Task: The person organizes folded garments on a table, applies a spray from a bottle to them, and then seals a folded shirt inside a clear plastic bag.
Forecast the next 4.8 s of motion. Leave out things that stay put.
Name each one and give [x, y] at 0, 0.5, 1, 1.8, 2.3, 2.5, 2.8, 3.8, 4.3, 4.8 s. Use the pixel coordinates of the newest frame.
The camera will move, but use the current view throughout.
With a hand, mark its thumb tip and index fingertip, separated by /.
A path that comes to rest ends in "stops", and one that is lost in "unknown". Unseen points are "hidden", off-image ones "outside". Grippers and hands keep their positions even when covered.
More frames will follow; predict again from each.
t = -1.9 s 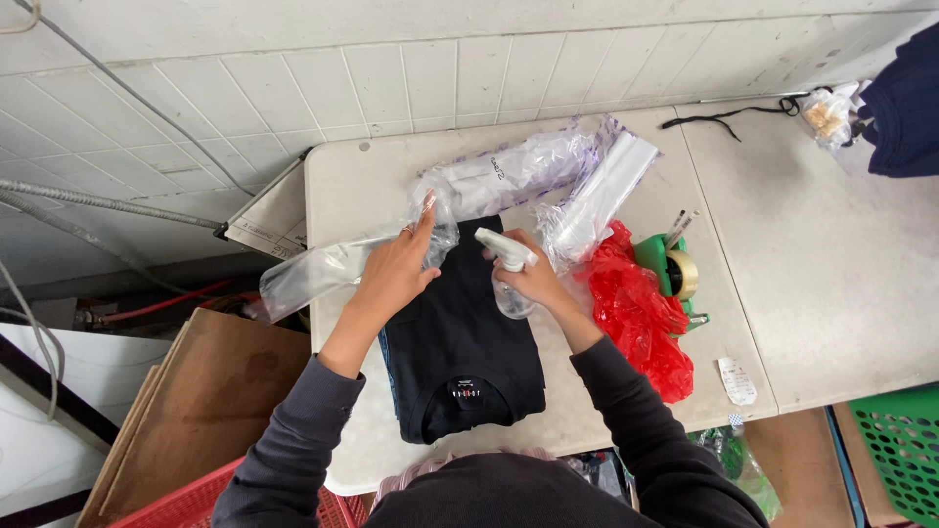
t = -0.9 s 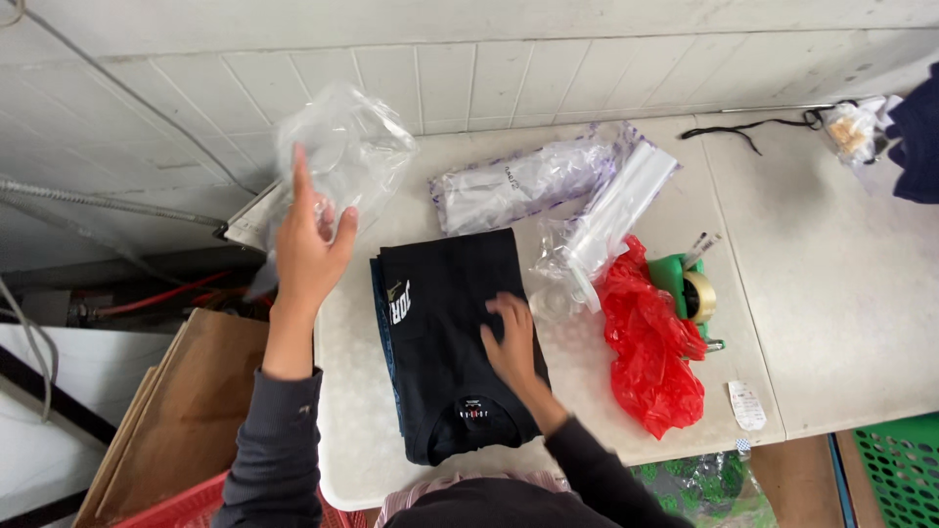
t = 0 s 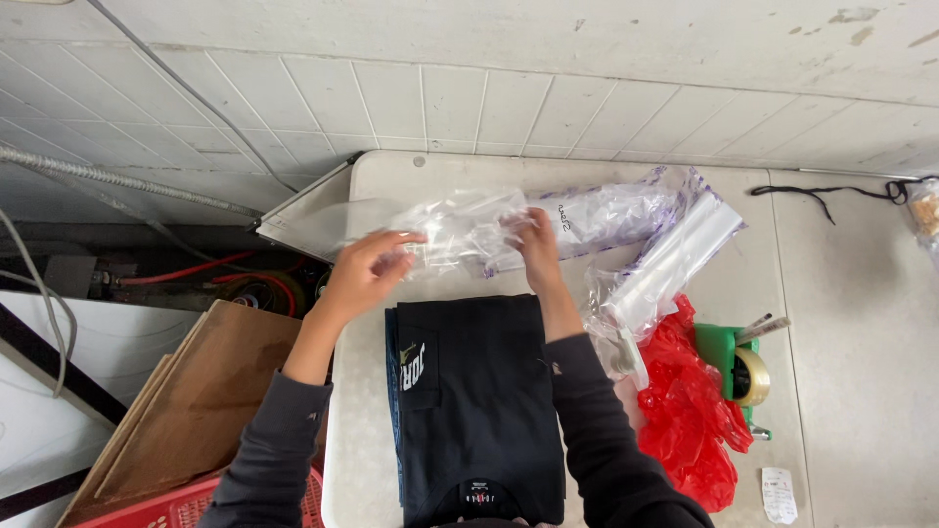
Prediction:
clear plastic bag: [448, 230] [459, 231] [448, 229] [452, 260] [454, 283] [456, 280] [459, 281] [468, 314] [472, 328] [474, 367]
left hand: [413, 265]/[430, 243] [379, 222]/[395, 214] [403, 276]/[407, 276] [392, 328]/[398, 308] [393, 346]/[394, 330] [390, 329]/[393, 322] [388, 323]/[394, 309] [390, 378]/[391, 359] [389, 381]/[393, 377] [391, 466]/[392, 461]
right hand: [519, 226]/[520, 215] [545, 222]/[544, 225] [518, 275]/[522, 273] [540, 307]/[528, 309] [549, 303]/[534, 309] [534, 312]/[536, 313] [530, 313]/[535, 309] [539, 357]/[545, 359] [550, 378]/[544, 372] [555, 431]/[552, 429]

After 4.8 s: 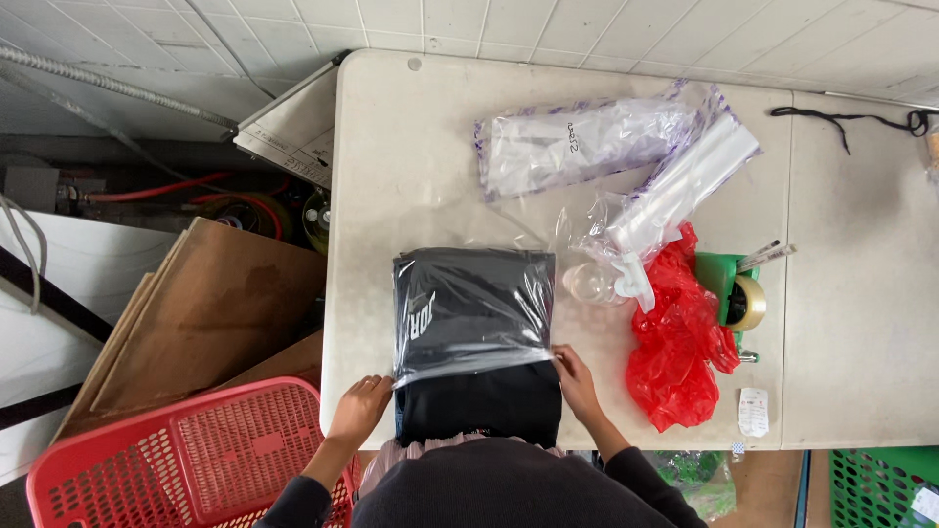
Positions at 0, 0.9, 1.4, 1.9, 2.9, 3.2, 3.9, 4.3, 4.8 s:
clear plastic bag: [474, 296] [477, 317] [477, 314] [467, 309] [478, 303] [494, 289] [524, 424] [523, 435] outside
stack of folded dark clothes: [475, 345] [478, 351] [479, 349] [473, 350] [485, 350] [507, 361] [546, 482] [535, 467] [486, 525]
left hand: [390, 390]/[392, 385] [430, 357]/[406, 347] [381, 361]/[396, 342] [385, 370]/[391, 362] [378, 376]/[386, 377] [337, 325]/[330, 331] [344, 402]/[351, 405] [301, 422]/[310, 414] outside
right hand: [553, 359]/[549, 358] [532, 341]/[537, 333] [557, 362]/[550, 340] [538, 366]/[547, 353] [570, 367]/[577, 369] [656, 324]/[646, 309] [700, 472]/[711, 427] [712, 480]/[676, 476] outside

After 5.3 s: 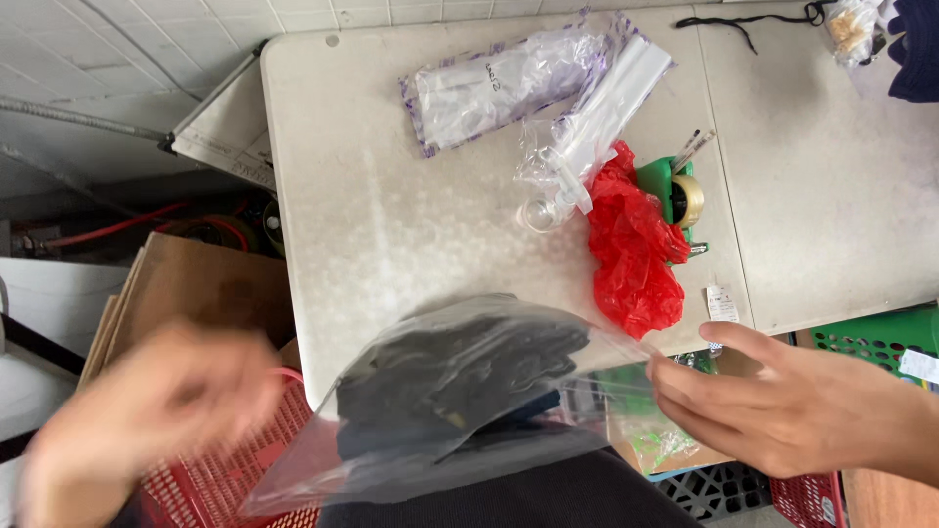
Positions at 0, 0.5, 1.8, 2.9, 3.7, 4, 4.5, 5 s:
clear plastic bag: [455, 396] [487, 363] [481, 351] [487, 353] [488, 310] [412, 184] [400, 185] [405, 214]
stack of folded dark clothes: [455, 381] [487, 356] [474, 347] [484, 346] [474, 318] [411, 189] [400, 177] [404, 208]
left hand: [283, 413]/[280, 407] [486, 364]/[518, 326] [331, 405]/[354, 417] [326, 398]/[334, 409] [410, 315]/[418, 326] [320, 140]/[325, 146] [383, 295]/[382, 297] [365, 259]/[350, 243]
right hand: [697, 399]/[660, 384] [701, 426]/[673, 294] [650, 338]/[633, 347] [666, 341]/[670, 376] [648, 251]/[654, 292] [568, 36]/[575, 78] [517, 250]/[516, 255] [496, 254]/[502, 236]

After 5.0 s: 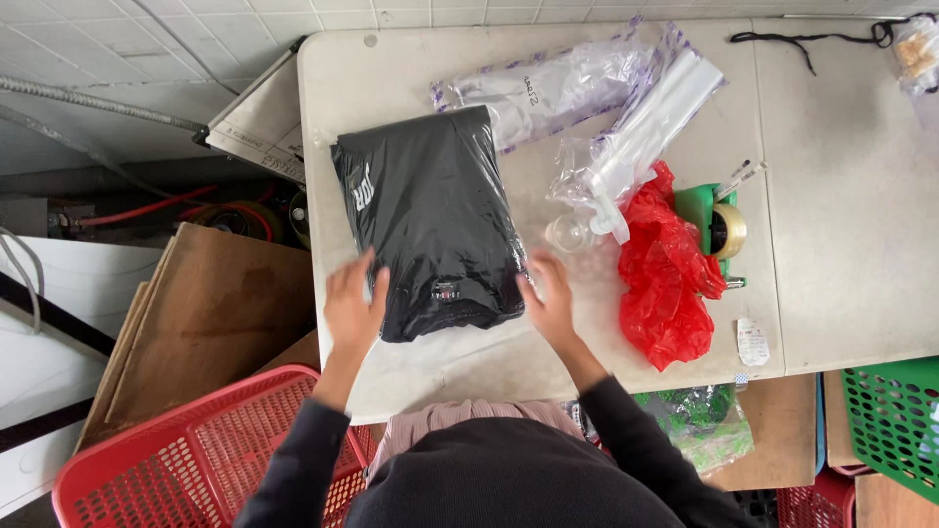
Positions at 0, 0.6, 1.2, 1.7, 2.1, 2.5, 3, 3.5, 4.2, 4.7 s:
left hand: [390, 274]/[376, 256] [350, 186]/[320, 191] [368, 131]/[364, 182] [396, 256]/[364, 265] [417, 346]/[368, 330] [389, 369]/[384, 377] [384, 345]/[369, 344] [392, 385]/[415, 353] [382, 373]/[401, 360] [365, 363]/[371, 361]
right hand: [521, 276]/[529, 258] [488, 163]/[506, 156] [470, 109]/[486, 149] [494, 230]/[515, 241] [514, 330]/[520, 322] [527, 343]/[531, 339] [529, 321]/[537, 318] [533, 337]/[513, 334] [535, 335]/[528, 332] [536, 319]/[536, 318]

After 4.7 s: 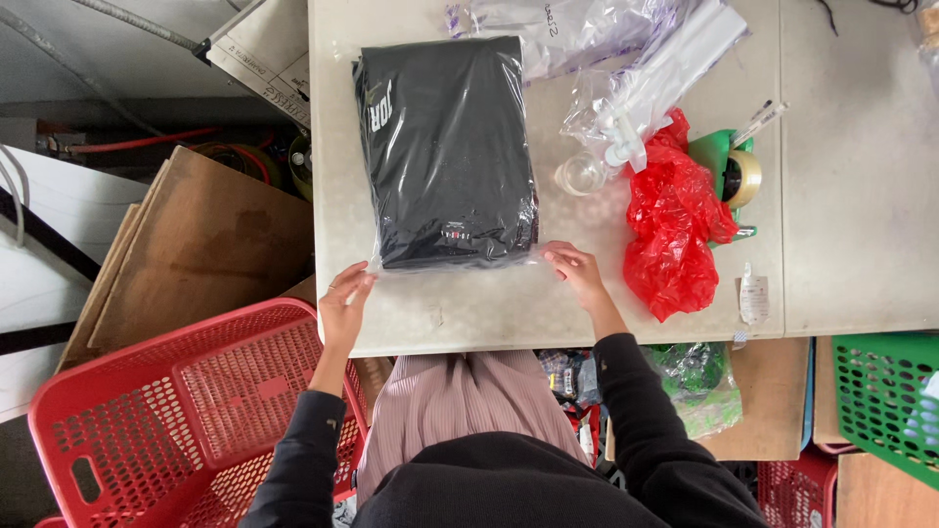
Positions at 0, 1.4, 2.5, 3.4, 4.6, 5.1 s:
left hand: [369, 278]/[375, 277] [426, 272]/[417, 261] [444, 264]/[441, 262] [437, 273]/[434, 268] [442, 263]/[443, 260] [441, 262]/[444, 260]
right hand: [545, 254]/[544, 253] [552, 257]/[549, 253] [563, 248]/[563, 236] [792, 254]/[786, 253] [454, 262]/[458, 262] [462, 226]/[458, 213]

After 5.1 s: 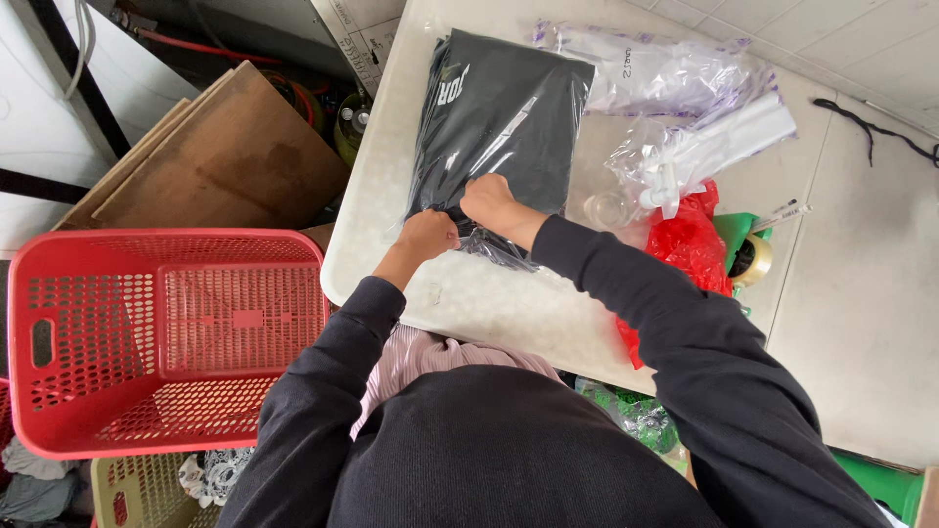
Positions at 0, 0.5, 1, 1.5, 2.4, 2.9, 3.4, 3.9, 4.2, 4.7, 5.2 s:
clear plastic bag: [499, 147] [498, 145] [496, 149] [496, 151] [493, 144] [495, 146] [490, 139] [467, 136] stops
left hand: [452, 241]/[455, 241] [444, 248]/[449, 227] [395, 228]/[385, 228] [390, 228]/[382, 220] [389, 217]/[384, 214] [389, 223]/[389, 220] [388, 224]/[387, 222] [378, 234]/[394, 220] [403, 238]/[408, 237] [371, 236]/[362, 233] [401, 248]/[402, 245]
right hand: [483, 215]/[482, 202] [632, 218]/[643, 210] [739, 297]/[741, 302] [773, 329]/[767, 327] [728, 327]/[741, 337] [442, 264]/[449, 255] [408, 235]/[411, 225] [393, 220]/[413, 209] [410, 227]/[429, 216] [393, 223]/[435, 212] [390, 243]/[422, 231]

